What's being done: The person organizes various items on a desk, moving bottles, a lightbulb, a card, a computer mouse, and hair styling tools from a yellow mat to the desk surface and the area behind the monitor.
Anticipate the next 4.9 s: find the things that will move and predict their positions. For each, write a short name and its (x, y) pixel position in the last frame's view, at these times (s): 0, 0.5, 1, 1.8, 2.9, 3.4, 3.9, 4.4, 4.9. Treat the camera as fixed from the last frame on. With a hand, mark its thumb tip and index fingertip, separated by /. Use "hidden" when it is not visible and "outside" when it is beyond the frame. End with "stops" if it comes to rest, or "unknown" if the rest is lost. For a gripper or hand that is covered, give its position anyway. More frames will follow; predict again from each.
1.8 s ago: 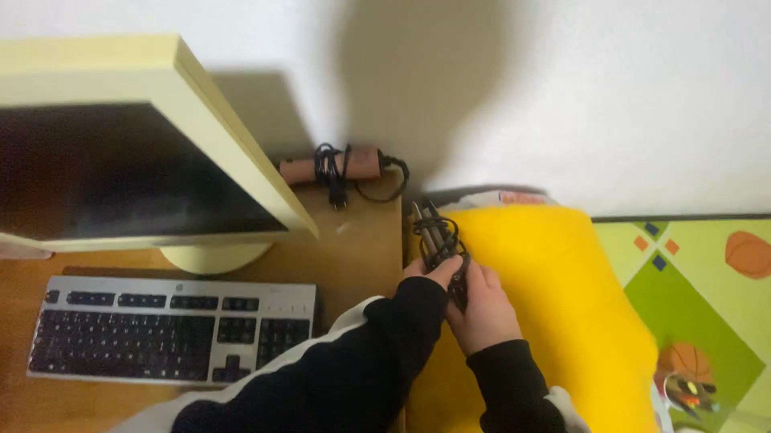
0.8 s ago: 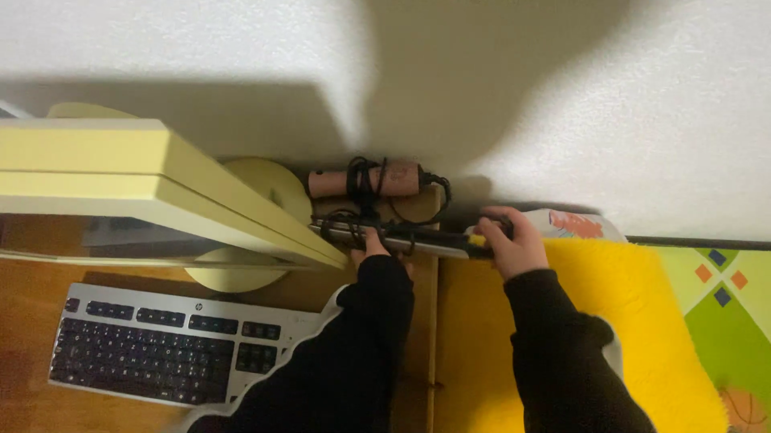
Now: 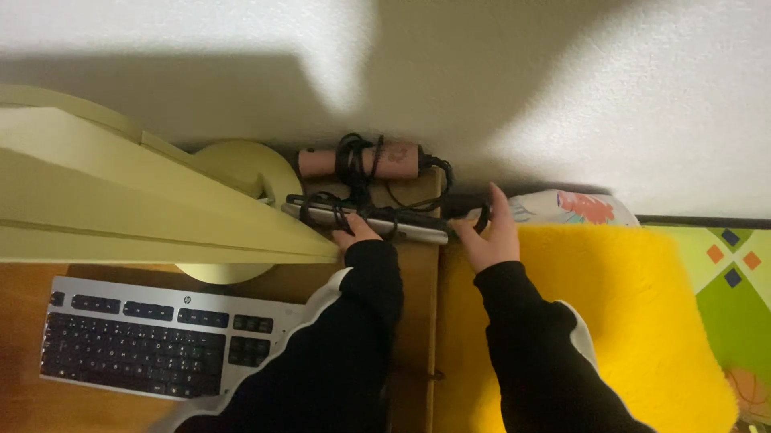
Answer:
black and silver hair straightener: (371, 219) (375, 219) (377, 222) (392, 224) stops
purple curling iron with gold barrel: hidden hidden hidden outside outside outside outside (532, 368) (485, 280)
left hand: (343, 220)/(331, 233) (349, 225)/(328, 237) (372, 237)/(341, 244) (564, 410)/(570, 387) outside outside (620, 355)/(580, 361) (496, 259)/(503, 271) (478, 230)/(470, 235)
right hand: (460, 216)/(494, 183) (456, 233)/(475, 225) (448, 236)/(474, 230) outside outside outside outside outside (507, 355)/(517, 336)

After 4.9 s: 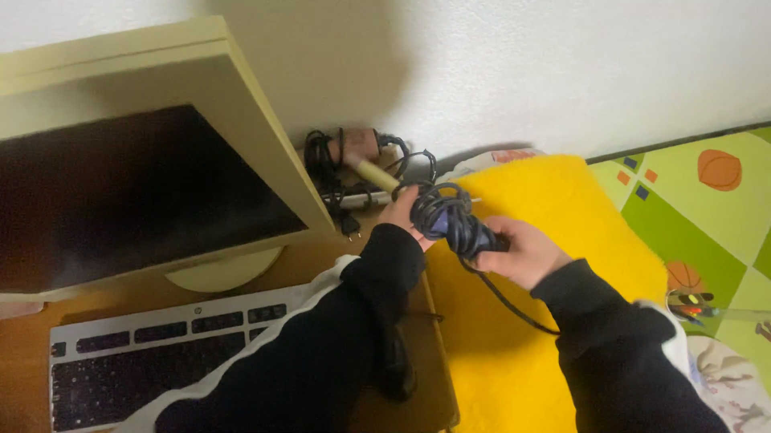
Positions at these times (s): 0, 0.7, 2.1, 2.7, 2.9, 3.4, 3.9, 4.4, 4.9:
purple curling iron with gold barrel: (441, 219) (358, 173) (370, 170) (395, 181) stops
pink mug with pens and ruler: (687, 307) (687, 307) (687, 307) (687, 307) (687, 307) (687, 307) (676, 312) (702, 305) (749, 284)
left hand: (425, 181)/(422, 193) (330, 176)/(342, 189) (399, 195)/(358, 173) (587, 267)/(589, 251) (656, 300)/(663, 289) (693, 309)/(684, 317) (670, 299)/(652, 299) (691, 314)/(676, 302) (722, 295)/(709, 256)
right hand: (472, 266)/(477, 252) (402, 183)/(393, 157) (410, 182)/(420, 153) (620, 285)/(631, 275) (669, 332)/(680, 328) (664, 348)/(666, 352) (648, 332)/(651, 339) (673, 329)/(663, 334) (726, 313)/(716, 319)

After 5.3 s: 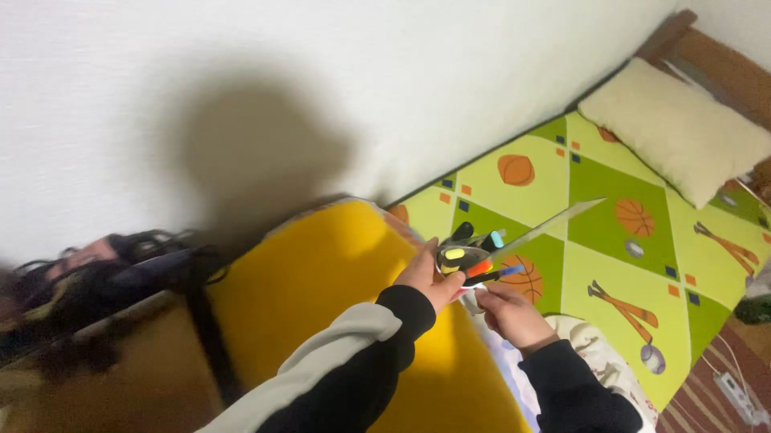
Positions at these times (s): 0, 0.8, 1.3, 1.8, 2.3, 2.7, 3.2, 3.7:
pink mug with pens and ruler: (461, 266) outside outside outside outside outside outside outside
left hand: (462, 274)/(433, 239) outside outside outside outside outside outside outside
right hand: (476, 295)/(479, 309) outside outside outside outside outside outside outside

